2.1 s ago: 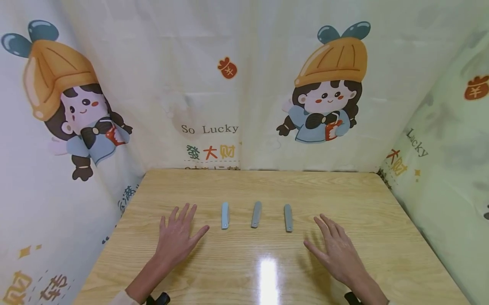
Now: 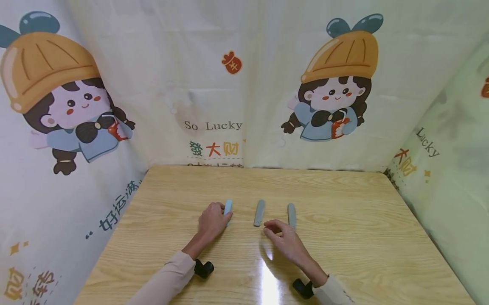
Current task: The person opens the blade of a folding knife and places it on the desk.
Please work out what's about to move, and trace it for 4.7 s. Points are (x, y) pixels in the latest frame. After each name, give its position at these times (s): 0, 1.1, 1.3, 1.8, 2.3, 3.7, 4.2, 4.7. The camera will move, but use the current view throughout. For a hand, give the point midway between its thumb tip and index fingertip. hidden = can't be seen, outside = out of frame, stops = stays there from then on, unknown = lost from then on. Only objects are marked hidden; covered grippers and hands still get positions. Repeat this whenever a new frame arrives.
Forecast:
light blue folding knife: (228, 210) (235, 216) (238, 219) (248, 229) (251, 234) stops
left hand: (228, 213) (233, 217) (237, 220) (247, 229) (251, 233) stops
right hand: (264, 229) (261, 229) (260, 226) (254, 226) (254, 229) (257, 235) stops

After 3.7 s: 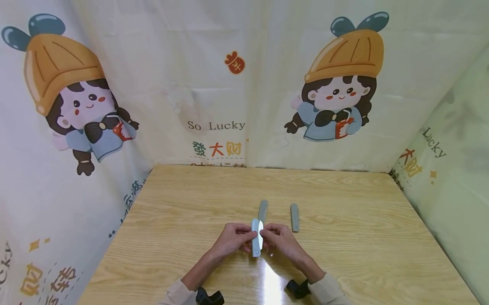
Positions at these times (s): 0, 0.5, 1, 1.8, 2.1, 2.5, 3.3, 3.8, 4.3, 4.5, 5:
right hand: (259, 236) (260, 236) (263, 235) (263, 230) (265, 229) (265, 229) (266, 232) (265, 232) (267, 226) stops

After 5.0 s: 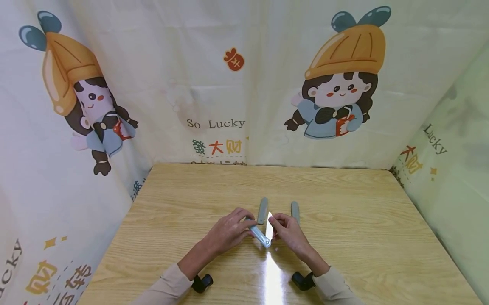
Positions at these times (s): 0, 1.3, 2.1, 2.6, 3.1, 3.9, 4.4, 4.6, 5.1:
light blue folding knife: (260, 236) (260, 235) (259, 234) (258, 235) (257, 234) (255, 232) (258, 230) (259, 227) (248, 213)
left hand: (256, 232) (252, 234) (251, 235) (250, 238) (248, 239) (247, 240) (249, 240) (248, 237) (242, 226)
right hand: (268, 223) (273, 222) (277, 220) (277, 221) (278, 221) (279, 220) (281, 219) (280, 216) (283, 213)

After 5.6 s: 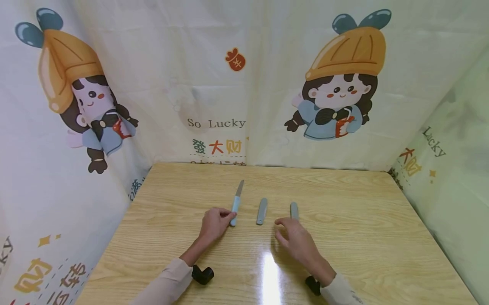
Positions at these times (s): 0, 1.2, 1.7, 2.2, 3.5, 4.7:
gray-green folding knife: (262, 211) (262, 211) (262, 211) (264, 209) (265, 221) (263, 228)
left hand: (234, 216) (242, 205) (260, 211) (260, 216) (265, 222) (263, 230)
right hand: (275, 230) (269, 243) (269, 236) (269, 236) (270, 219) (271, 224)

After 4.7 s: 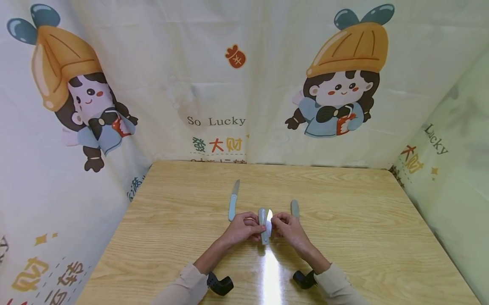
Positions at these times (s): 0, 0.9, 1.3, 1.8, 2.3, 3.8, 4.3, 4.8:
gray-green folding knife: (264, 227) (262, 229) (261, 229) (260, 229) (263, 230) (264, 238) stops

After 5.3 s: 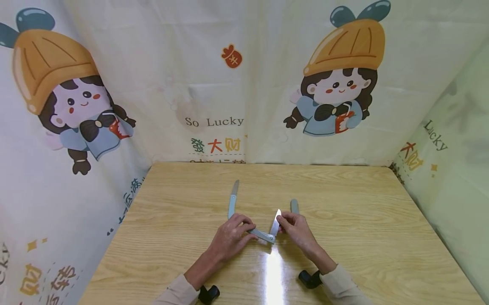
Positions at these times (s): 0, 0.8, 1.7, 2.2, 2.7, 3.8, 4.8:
gray-green folding knife: (263, 236) (260, 231) (259, 228) (258, 228) (259, 222) (256, 204) (255, 205)
left hand: (256, 236) (252, 233) (250, 235) (250, 236) (249, 230) (255, 215) (246, 199)
right hand: (277, 220) (280, 219) (281, 219) (282, 219) (282, 216) (283, 220) (291, 203)

